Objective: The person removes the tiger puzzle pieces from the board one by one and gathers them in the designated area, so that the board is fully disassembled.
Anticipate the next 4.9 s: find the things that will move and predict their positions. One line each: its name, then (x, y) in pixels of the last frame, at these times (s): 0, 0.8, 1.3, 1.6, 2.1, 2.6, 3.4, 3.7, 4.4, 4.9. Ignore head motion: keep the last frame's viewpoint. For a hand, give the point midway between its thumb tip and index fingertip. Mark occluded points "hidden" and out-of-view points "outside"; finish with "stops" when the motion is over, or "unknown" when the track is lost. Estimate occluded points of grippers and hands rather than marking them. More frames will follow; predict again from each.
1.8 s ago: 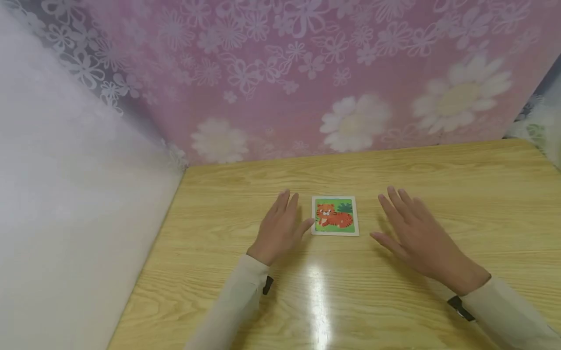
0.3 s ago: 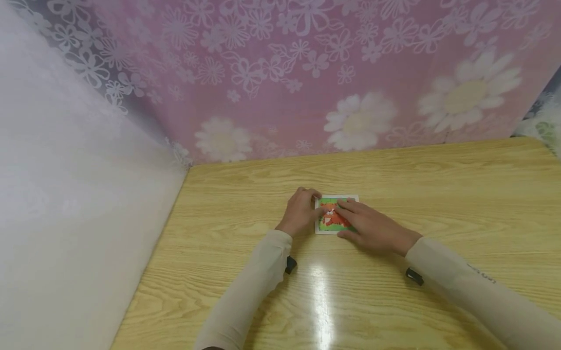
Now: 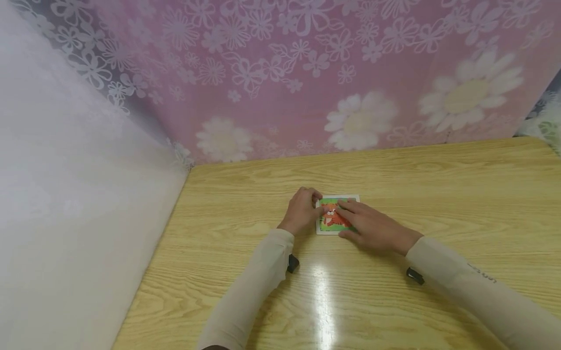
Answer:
green and orange puzzle piece with tiger ear: (326, 203) (326, 203) (326, 203) (326, 202) (325, 202) (308, 200) (272, 204) (266, 207) stops
left hand: (331, 203) (330, 203) (331, 203) (330, 202) (327, 197) (308, 194) (274, 198) (268, 200) (266, 202) (272, 198)

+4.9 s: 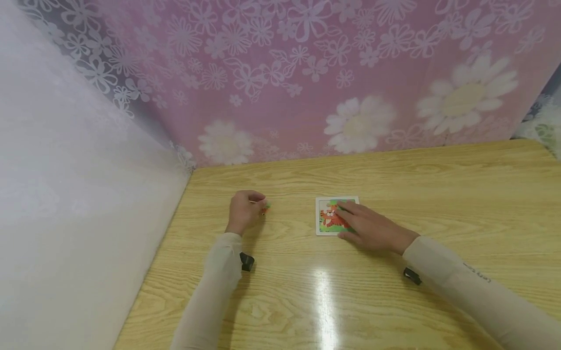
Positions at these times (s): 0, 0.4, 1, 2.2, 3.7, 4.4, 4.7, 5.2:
puzzle piece with tiger face: (326, 216) (326, 216) (326, 216) (328, 214) (307, 210) (275, 214) (264, 216) (261, 220)
left hand: (273, 200) (303, 204) (330, 215) (329, 215) (307, 208) (277, 210) (266, 212) (262, 216)

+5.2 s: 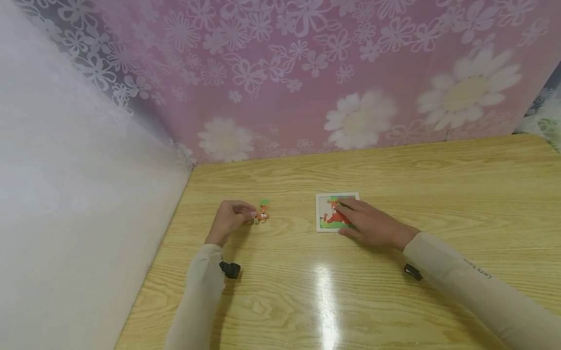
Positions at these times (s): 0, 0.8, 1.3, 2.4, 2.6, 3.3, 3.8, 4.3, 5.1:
puzzle piece with tiger paws and grass: (327, 223) (327, 223) (327, 223) (327, 223) (327, 223) (327, 222) (327, 222) (322, 219) (276, 218)
left hand: (263, 212) (266, 213) (289, 209) (329, 222) (329, 222) (329, 222) (329, 220) (324, 216) (279, 216)

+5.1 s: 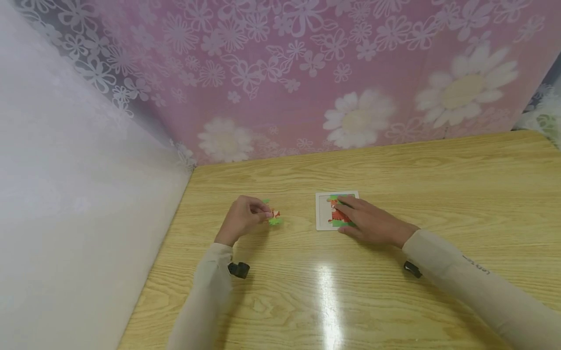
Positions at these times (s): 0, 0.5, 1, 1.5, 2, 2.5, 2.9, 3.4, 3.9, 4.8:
puzzle piece with tiger paws and grass: (275, 217) (264, 224) (262, 229) stops
green puzzle piece with orange corner: (335, 197) (335, 197) (335, 197) (335, 197) (335, 197) (335, 197) (335, 197) (338, 197) (337, 198) (305, 193)
left hand: (278, 215) (265, 222) (265, 226) (266, 228) (287, 214) (325, 205) (335, 201) (335, 200) (335, 200) (305, 195)

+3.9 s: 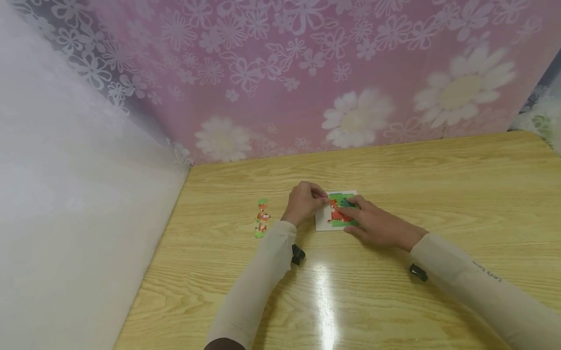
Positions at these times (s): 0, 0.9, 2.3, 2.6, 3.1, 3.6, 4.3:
green puzzle piece with orange corner: (337, 197) (304, 193) (276, 203) stops
left hand: (334, 199) (303, 194) (277, 203) (278, 200) (309, 198) (335, 206) (339, 209)
right hand: (348, 218) (347, 218) (347, 218) (347, 218) (348, 221) (353, 228) (354, 228)

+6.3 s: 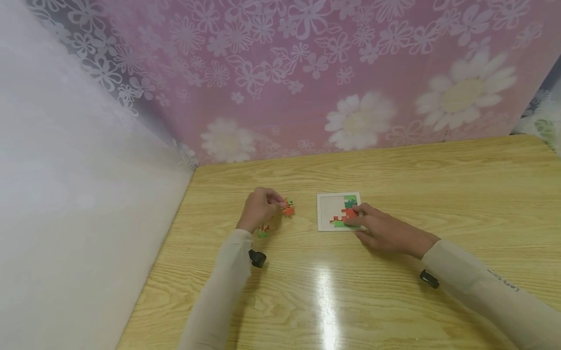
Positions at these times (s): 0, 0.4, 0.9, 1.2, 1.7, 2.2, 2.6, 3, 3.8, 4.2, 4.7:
orange puzzle piece with tiger body: (288, 208) (280, 213) (280, 216) (279, 216) (280, 217) (280, 217) (280, 217) (280, 217) (280, 217) hidden hidden
puzzle piece with tiger belly and grass: (339, 223) (339, 223) (339, 223) (339, 223) (339, 223) (339, 223) (339, 223) (340, 223) (339, 221) (326, 216) (296, 220)
left hand: (291, 204) (283, 210) (284, 213) (284, 213) (294, 211) (334, 215) (342, 220) (342, 220) (341, 217) (326, 211) (297, 215)

